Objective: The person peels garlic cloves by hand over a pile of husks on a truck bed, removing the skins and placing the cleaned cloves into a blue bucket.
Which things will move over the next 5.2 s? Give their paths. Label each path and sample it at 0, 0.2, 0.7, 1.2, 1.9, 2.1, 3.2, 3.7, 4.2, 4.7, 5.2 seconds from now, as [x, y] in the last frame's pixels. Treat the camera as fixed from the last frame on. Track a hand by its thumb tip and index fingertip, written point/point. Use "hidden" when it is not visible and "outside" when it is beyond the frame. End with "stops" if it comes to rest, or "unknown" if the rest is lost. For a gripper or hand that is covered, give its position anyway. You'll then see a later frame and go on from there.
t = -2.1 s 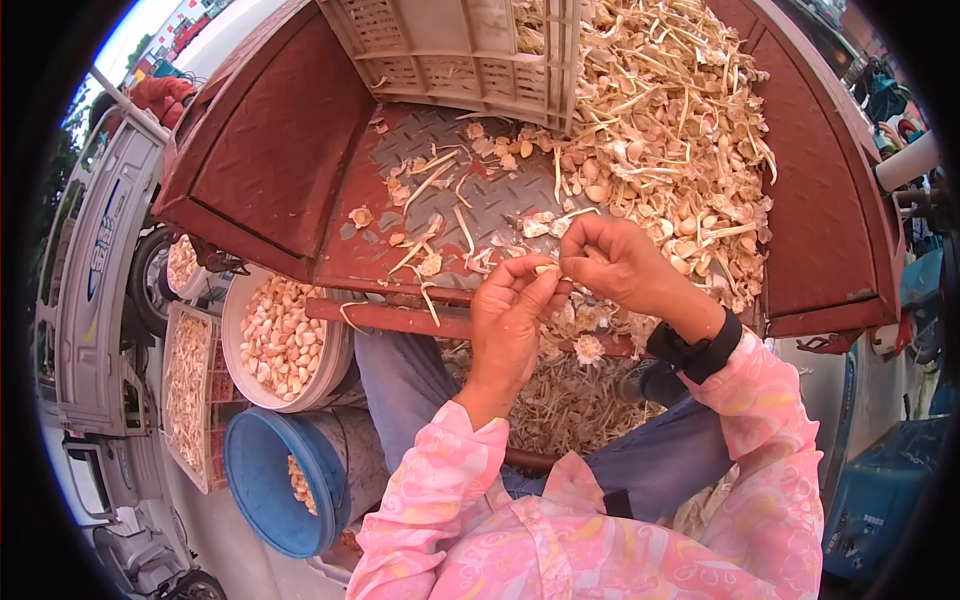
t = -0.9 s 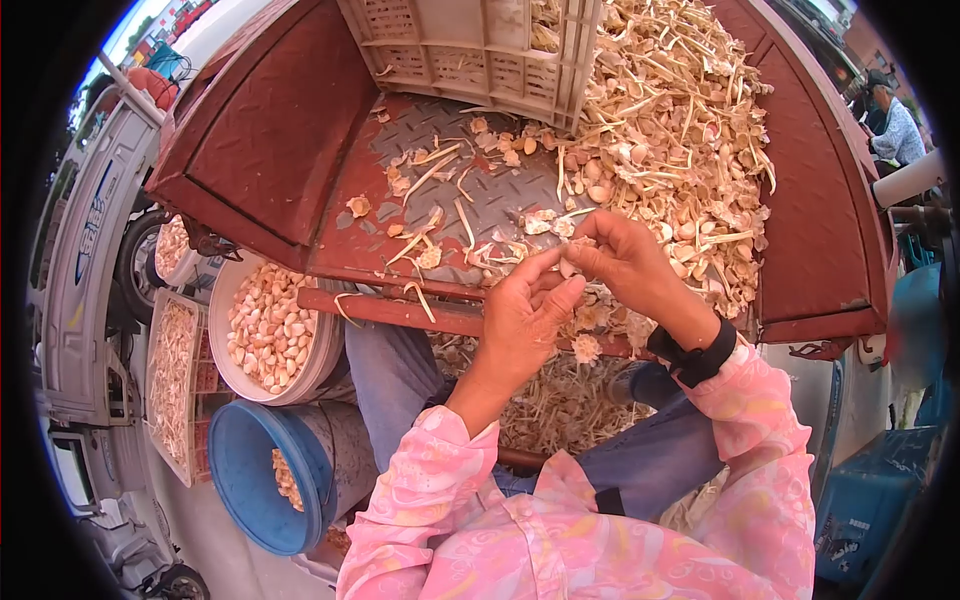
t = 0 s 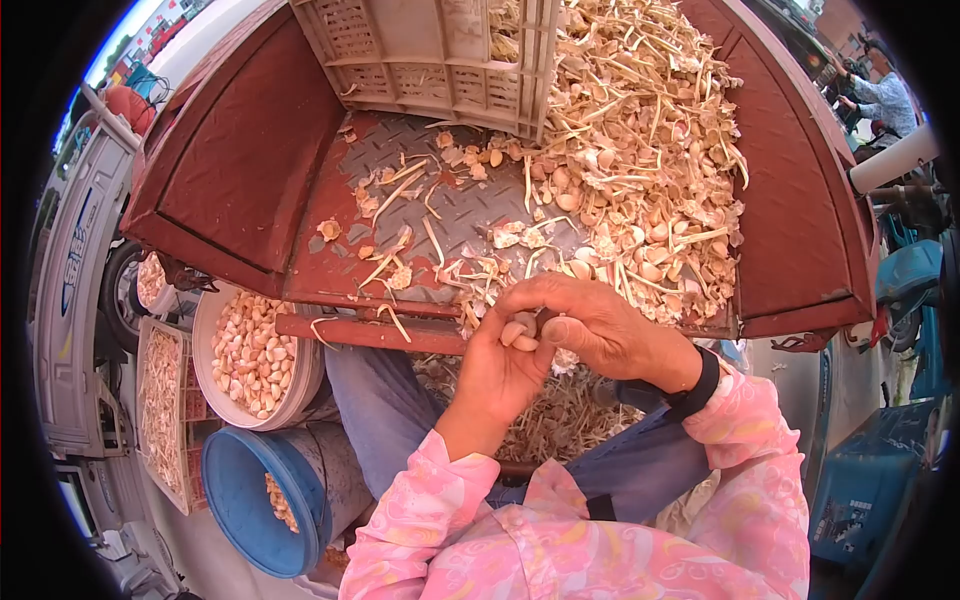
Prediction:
pinkish garlic clove: [516, 333] [324, 347] hidden hidden hidden hidden hidden hidden hidden hidden hidden
garlic clove with pointed skin: hidden hidden hidden hidden hidden hidden hidden [544, 280] [614, 556] [445, 487] [304, 386]
left hand: [499, 297]/[529, 290] [294, 316]/[317, 296] [488, 282]/[473, 250] [530, 256]/[551, 261] [489, 227]/[497, 220] [499, 237]/[501, 229] [500, 283]/[515, 289] [546, 274]/[556, 278] outside/[716, 570] outside [278, 399]/[315, 365]
right hand: [543, 331]/[515, 302] [606, 229]/[601, 222] [589, 261]/[579, 243] [594, 238]/[591, 231] [560, 196]/[548, 187] [553, 208]/[546, 200] [583, 284]/[581, 261] [558, 273]/[550, 265] [595, 235]/[590, 225] [556, 232]/[550, 221] [506, 173]/[494, 165]

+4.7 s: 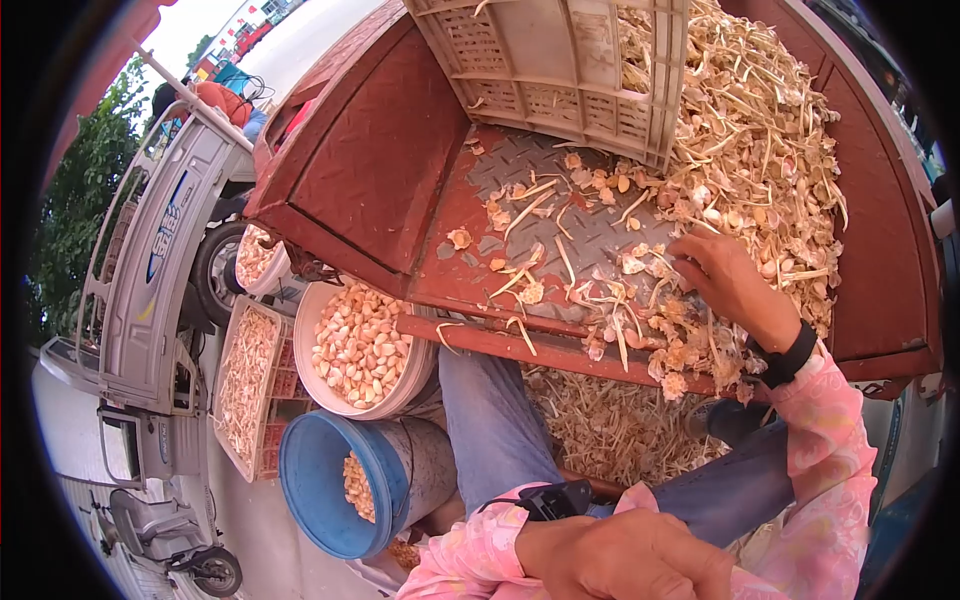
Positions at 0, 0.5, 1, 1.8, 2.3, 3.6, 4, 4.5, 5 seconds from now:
garlic clove with pointed skin: [602, 492] [475, 394] hidden hidden hidden hidden hidden hidden hidden
left hand: outside [442, 403]/[488, 375] [347, 325]/[347, 324] [325, 325]/[319, 325] [511, 387]/[526, 396] [378, 550]/[388, 560] [345, 502]/[348, 514] [684, 281]/[685, 267] [684, 326]/[689, 311]
right hand: [683, 264]/[678, 253] [634, 201]/[623, 191] [643, 235]/[646, 223] [658, 237]/[651, 235] [538, 401]/[533, 387] [653, 308]/[645, 299] [726, 282]/[725, 264] [729, 282]/[726, 270] [704, 337]/[711, 325]

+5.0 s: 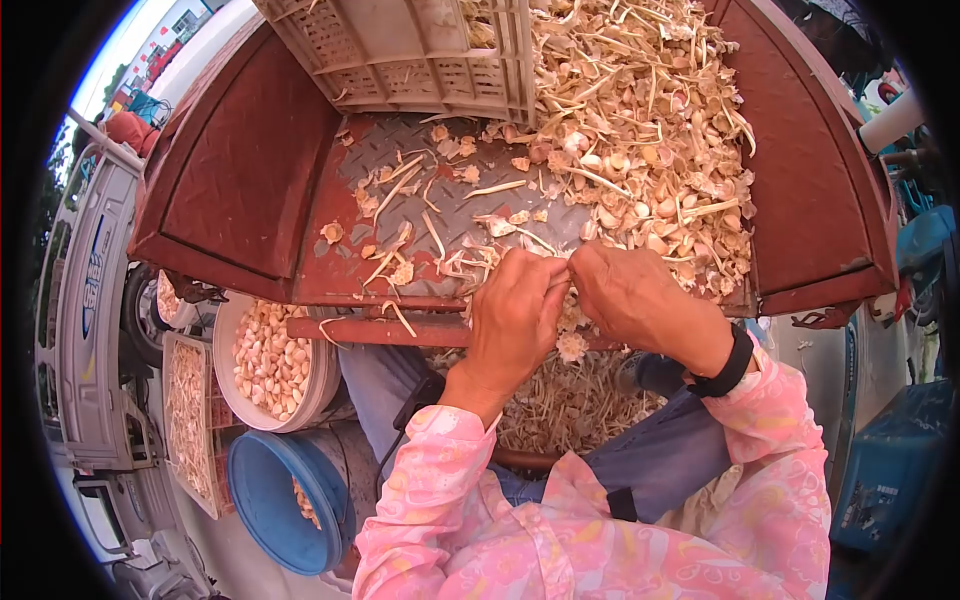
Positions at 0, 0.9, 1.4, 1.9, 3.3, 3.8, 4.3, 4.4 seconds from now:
unpeeled garlic clove: [569, 267] hidden hidden [549, 291] hidden hidden hidden hidden
papery garlic clove: hidden hidden hidden hidden [556, 259] [569, 279] [558, 273] [560, 275]
left hand: [559, 281]/[560, 263] outside outside [544, 311]/[539, 282] [565, 280]/[551, 249] [557, 290]/[557, 275] [545, 274]/[560, 274] [543, 272]/[562, 273]
right hand: [587, 289]/[593, 274] [599, 234]/[595, 221] [597, 245]/[599, 233] [567, 305]/[563, 289] [558, 259]/[568, 255] [570, 291]/[574, 282] [568, 280]/[564, 265] [570, 281]/[565, 264]

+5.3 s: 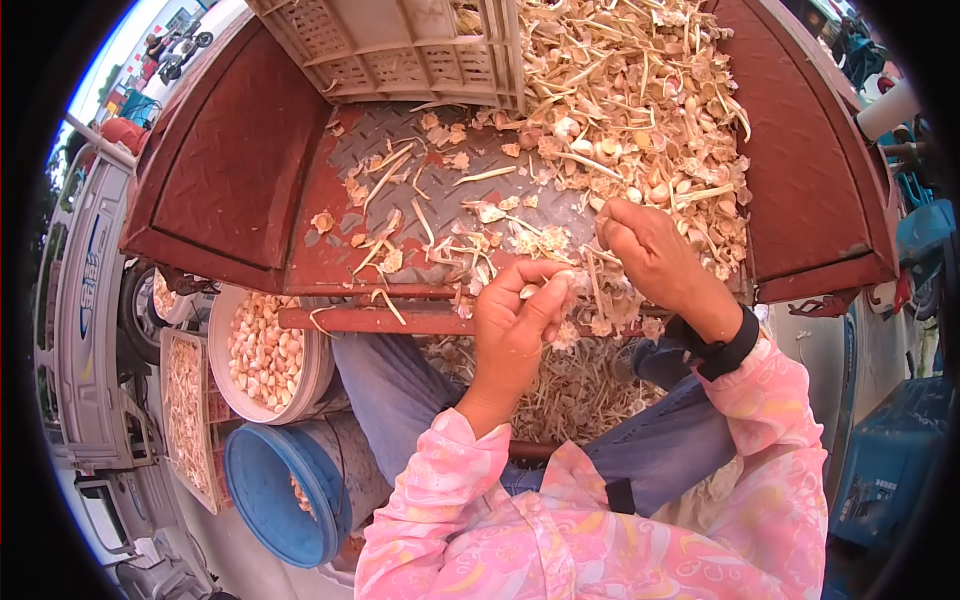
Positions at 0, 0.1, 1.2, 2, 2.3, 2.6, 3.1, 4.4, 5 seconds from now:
slender garlic clove: hidden hidden [553, 288] [562, 263] [567, 271] [577, 278] hidden [257, 502] hidden
left hand: [559, 284]/[564, 269] [537, 274]/[559, 262] [515, 249]/[580, 250] [551, 263]/[566, 260] [547, 265]/[560, 266] [566, 284]/[574, 280] [231, 337]/[230, 328] [250, 503]/[255, 492] [241, 494]/[240, 486]
right hand: [600, 239]/[614, 242] [603, 234]/[615, 232] [575, 294]/[579, 283] [576, 273]/[578, 264] [589, 275]/[588, 263] [585, 283]/[593, 273] [612, 213]/[610, 200] [643, 167]/[632, 147] [620, 193]/[615, 183]

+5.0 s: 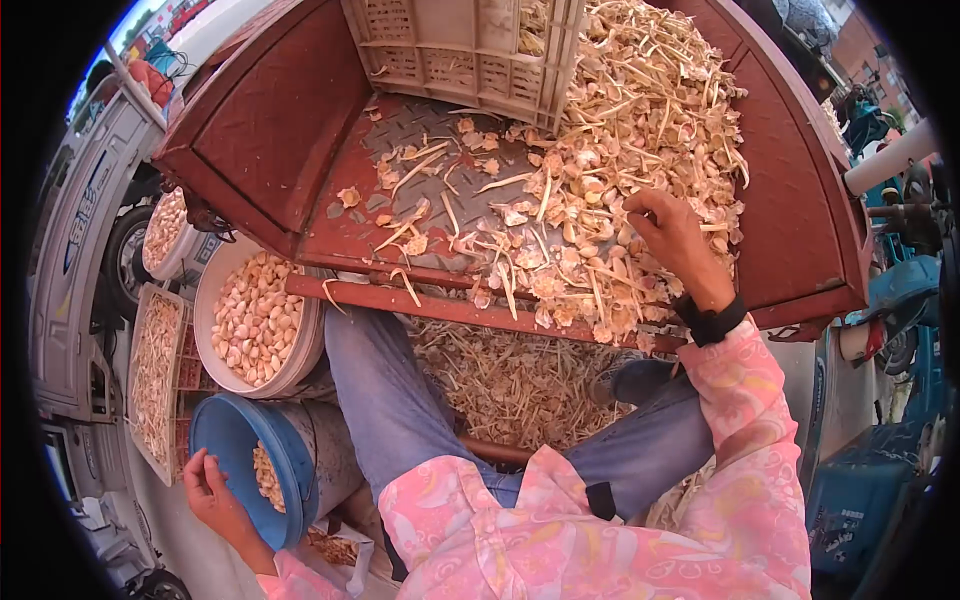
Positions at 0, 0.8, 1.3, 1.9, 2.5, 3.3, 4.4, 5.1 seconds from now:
tan garlic clove: hidden [568, 253] [548, 279] [545, 278] [542, 277] hidden hidden hidden
left hand: [212, 462]/[212, 453] [563, 261]/[559, 247] [554, 289]/[553, 275] [548, 263]/[543, 261] [540, 251]/[557, 251] [551, 266]/[562, 262] [564, 285]/[557, 263] [507, 256]/[501, 243]
right hand: [634, 217]/[630, 208] [585, 253]/[580, 231] [588, 262]/[600, 270] [607, 243]/[605, 230] [578, 258]/[580, 245] [583, 247]/[579, 250] [563, 274]/[571, 280] [623, 219]/[618, 210]

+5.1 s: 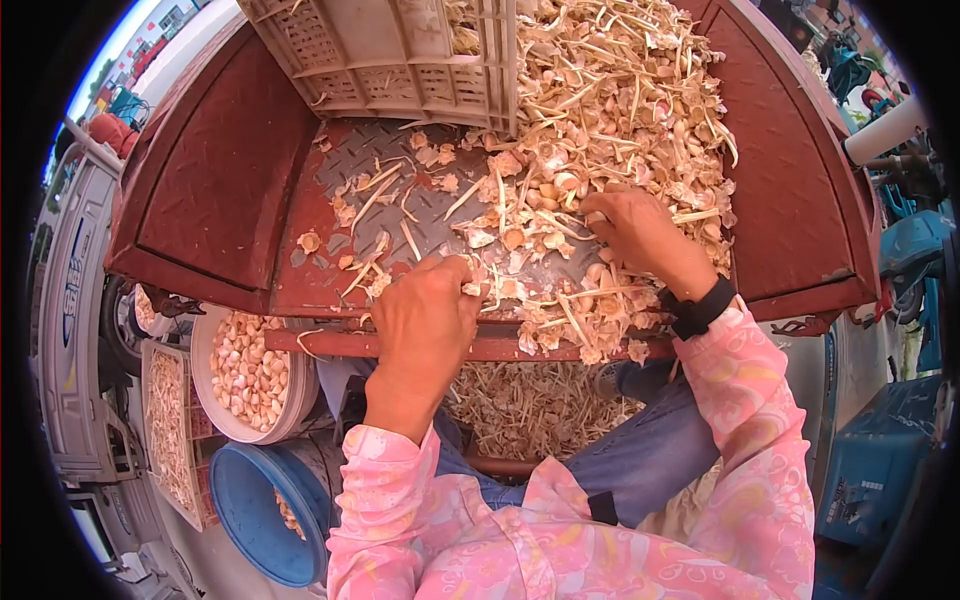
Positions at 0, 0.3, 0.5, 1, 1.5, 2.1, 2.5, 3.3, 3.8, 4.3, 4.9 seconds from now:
garlic clove with loose husk: hidden [555, 246] [542, 262] [540, 286] [543, 295] hidden hidden hidden hidden hidden hidden
peeled garlic cloves: hidden hidden hidden hidden hidden hidden hidden [423, 353] [515, 330] [491, 327] hidden
left hand: [469, 293]/[460, 280] [515, 268]/[513, 251] [539, 270]/[539, 253] [518, 277]/[521, 274] [533, 289]/[539, 287] [219, 325]/[226, 313] [245, 361]/[235, 342] [412, 329]/[436, 309] [505, 291]/[535, 292] [468, 278]/[521, 281] [219, 460]/[232, 447]
right hand: [598, 221]/[593, 211] [558, 256]/[558, 241] [544, 268]/[549, 258] [547, 295]/[543, 285] [541, 283]/[559, 276] [572, 260]/[580, 255] [561, 224]/[540, 187] [566, 240]/[569, 225] [550, 271]/[553, 265] [564, 257]/[569, 242] [559, 234]/[529, 240]

